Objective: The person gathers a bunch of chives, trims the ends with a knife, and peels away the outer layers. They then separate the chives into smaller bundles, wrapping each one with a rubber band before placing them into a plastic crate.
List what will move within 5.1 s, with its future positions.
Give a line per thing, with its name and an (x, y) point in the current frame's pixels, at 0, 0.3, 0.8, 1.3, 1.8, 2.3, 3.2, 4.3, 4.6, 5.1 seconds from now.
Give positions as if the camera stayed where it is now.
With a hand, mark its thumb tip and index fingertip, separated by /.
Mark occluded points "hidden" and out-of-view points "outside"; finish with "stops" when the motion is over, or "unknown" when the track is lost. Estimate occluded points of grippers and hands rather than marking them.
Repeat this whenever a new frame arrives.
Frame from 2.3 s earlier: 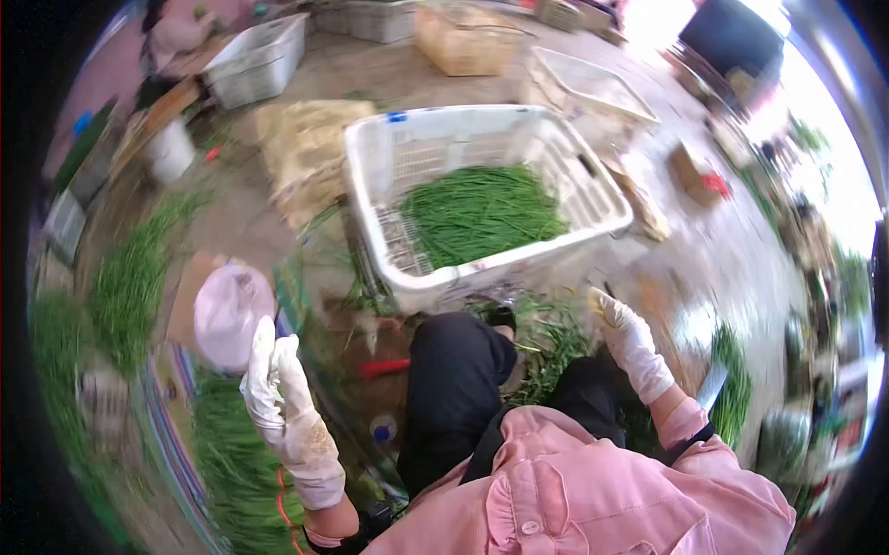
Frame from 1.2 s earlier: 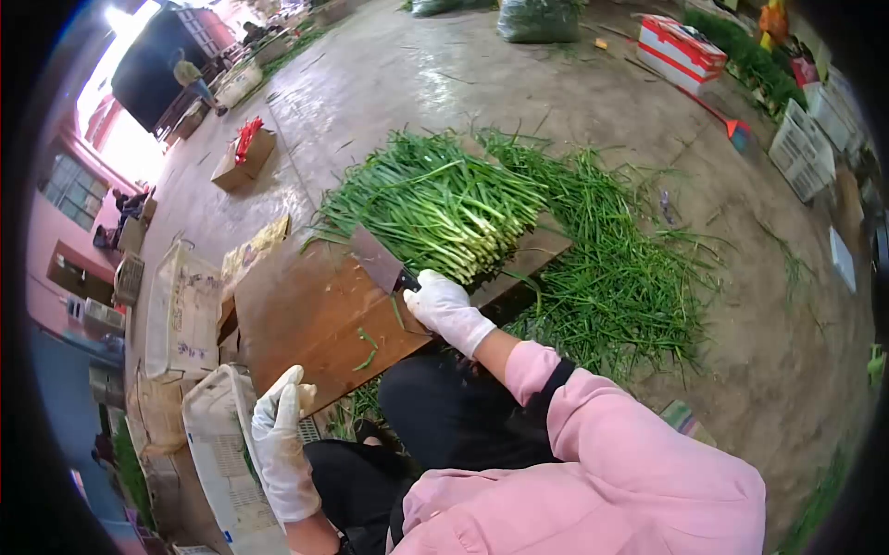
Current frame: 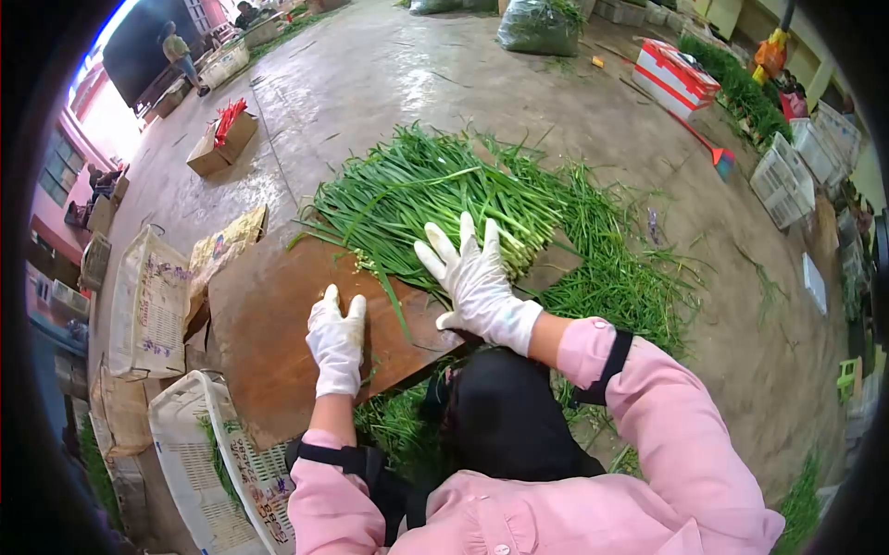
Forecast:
small bunch of green chives: hidden hidden (372, 257) (372, 257) (372, 257) (372, 257) (360, 261) (302, 296) (267, 313) (248, 337)
left hand: (360, 301)/(328, 287) (393, 274)/(338, 253) (432, 369)/(417, 374) (379, 446)/(372, 422) (371, 408)/(373, 393) (397, 340)/(401, 340) (416, 308)/(416, 305) (345, 347)/(271, 326) (282, 350)/(270, 356) (330, 365)/(282, 343)
right hand: (441, 320)/(421, 238) (462, 245)/(434, 209) (451, 271)/(435, 211) (446, 289)/(485, 221) (502, 249)/(486, 205) (486, 230)/(485, 202) (499, 233)/(491, 196) (431, 301)/(418, 234) (417, 297)/(407, 250) (343, 301)/(342, 291)

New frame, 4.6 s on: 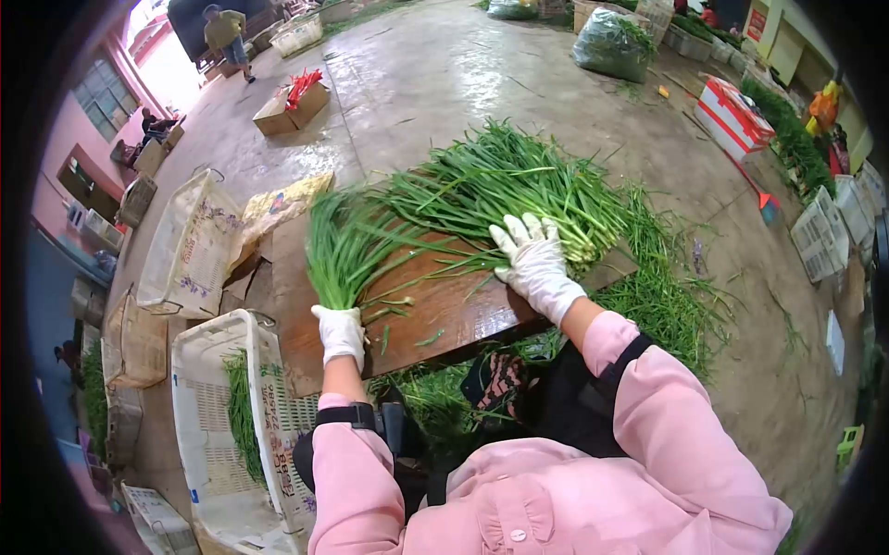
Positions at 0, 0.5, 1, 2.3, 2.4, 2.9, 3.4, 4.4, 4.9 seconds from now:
small bunch of green chives: (340, 264) (340, 271) (330, 296) (332, 275) (328, 276) (307, 303) (266, 311) (249, 287) (276, 403)
left hand: (351, 300)/(333, 305) (424, 309)/(375, 283) (493, 380)/(493, 390) (323, 278)/(325, 282) (333, 267)/(336, 262) (327, 296)/(334, 288) (284, 317)/(301, 307) (337, 328)/(339, 309) (227, 384)/(225, 356)
right hand: (498, 270)/(497, 227) (451, 251)/(440, 248) (434, 330)/(414, 290) (355, 251)/(378, 266) (334, 257)/(355, 273) (306, 272)/(327, 296) (398, 254)/(413, 247) (268, 353)/(246, 286) (381, 407)/(356, 323)

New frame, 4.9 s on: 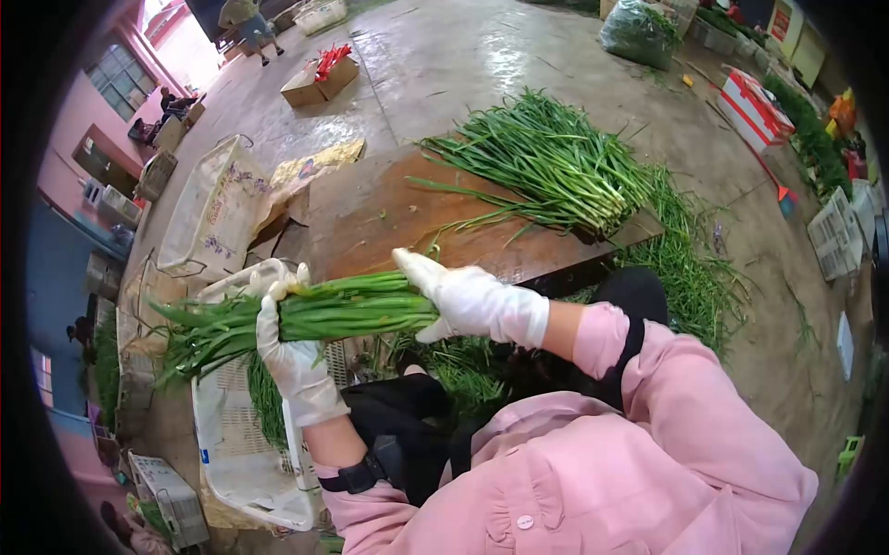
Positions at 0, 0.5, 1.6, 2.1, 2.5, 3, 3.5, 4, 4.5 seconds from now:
small bunch of green chives: (326, 311) (297, 346) (312, 289) (314, 295) (305, 288) (309, 302) (316, 302) (307, 295) (297, 310)
left hand: (268, 301)/(269, 274) (239, 354)/(235, 328) (244, 292)/(252, 279) (256, 283)/(264, 262) (254, 288)/(259, 266) (260, 289)/(268, 258) (268, 292)/(275, 268) (266, 291)/(273, 260) (236, 312)/(247, 288)
right hand: (427, 332)/(410, 245) (493, 347)/(492, 323) (491, 346)/(491, 344) (392, 269)/(377, 225) (391, 291)/(409, 289) (391, 302)/(388, 288) (400, 248)/(409, 207) (375, 309)/(383, 297) (430, 264)/(439, 276)

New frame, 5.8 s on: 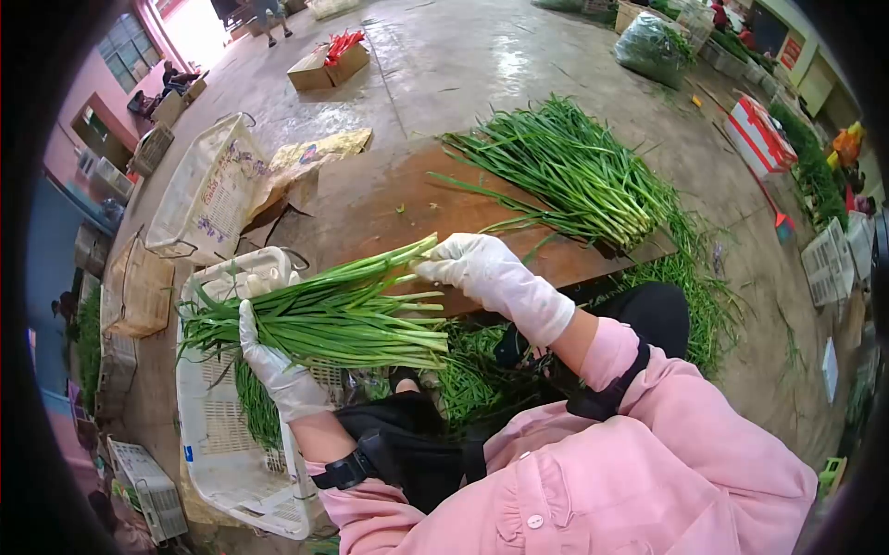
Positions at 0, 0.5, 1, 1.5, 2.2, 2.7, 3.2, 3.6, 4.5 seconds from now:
small bunch of green chives: (322, 314) (322, 312) (309, 317) (317, 295) (342, 307) (327, 311) (329, 311) (329, 309) (321, 282)
left hand: (244, 306)/(255, 279) (245, 304)/(257, 277) (232, 315)/(246, 287) (302, 265)/(313, 247) (327, 277)/(330, 255) (290, 279)/(296, 280) (297, 279)/(303, 275) (292, 276)/(299, 274) (310, 242)/(314, 229)
right hand: (421, 269)/(432, 264) (417, 273)/(412, 282) (488, 271)/(484, 279) (387, 352)/(378, 239) (423, 304)/(427, 288) (464, 377)/(454, 382) (446, 316)/(462, 306) (504, 295)/(522, 296) (409, 224)/(407, 210)

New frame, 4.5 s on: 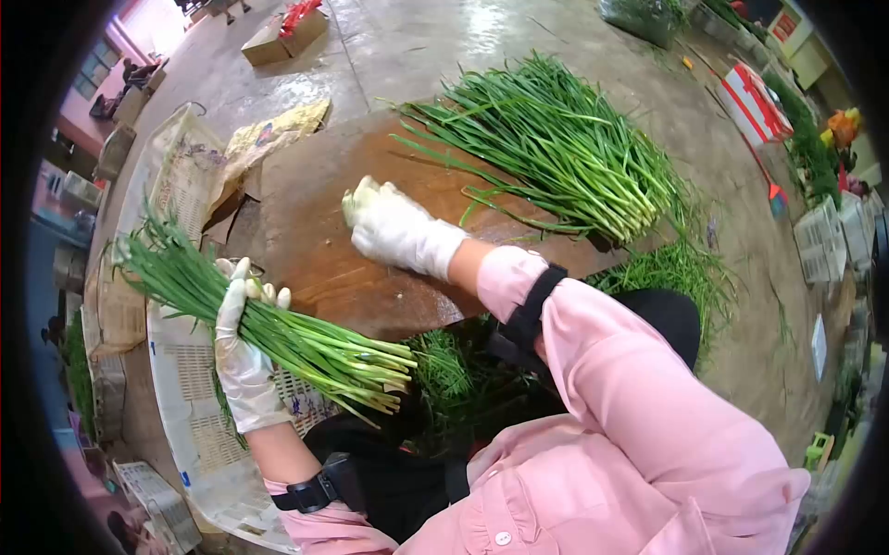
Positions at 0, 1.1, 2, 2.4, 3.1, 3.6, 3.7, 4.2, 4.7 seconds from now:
small bunch of green chives: (261, 322) (354, 225) stops
pink and black striped cloth: (524, 339) (524, 339) (524, 344) (561, 377) (512, 406) (520, 378) (497, 391) (470, 311) (448, 312)
left hand: (235, 285)/(242, 262) (397, 317)/(412, 273) (436, 326)/(439, 312) (472, 371)/(469, 350) (501, 417)/(514, 398) (506, 386)/(521, 362) (488, 383)/(504, 366) (365, 231)/(370, 192) (373, 239)/(379, 201)
right hand: (358, 230)/(356, 212) (576, 372)/(579, 376) (565, 408)/(568, 399) (630, 429)/(632, 421) (627, 358)/(639, 304) (504, 442)/(502, 336) (505, 387)/(503, 320) (381, 260)/(368, 239) (364, 267)/(368, 245)

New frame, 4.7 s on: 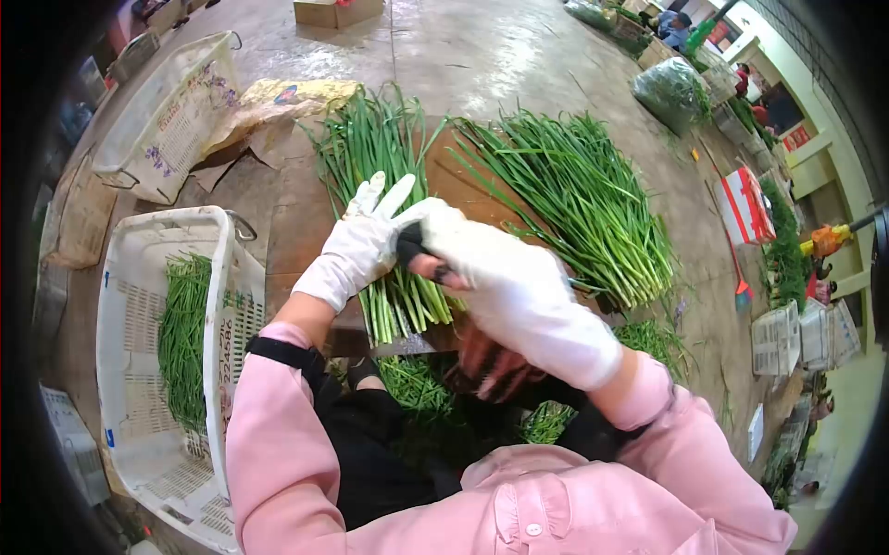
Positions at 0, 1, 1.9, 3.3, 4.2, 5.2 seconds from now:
small bunch of green chives: (385, 222) (385, 222) (385, 222) (460, 211) (456, 227) (456, 227)
pink and black striped cloth: (483, 340) (474, 408) (532, 367) (550, 360) (496, 371) (498, 380)
left hand: (408, 243)/(427, 207) (402, 229)/(430, 201) (339, 238)/(301, 241) (466, 244)/(474, 245) (435, 269)/(461, 226) (444, 253)/(458, 217)
right hand: (433, 274)/(442, 253) (456, 358)/(453, 392) (560, 310)/(546, 356) (601, 282)/(578, 323) (475, 275)/(474, 242) (502, 428)/(521, 425)

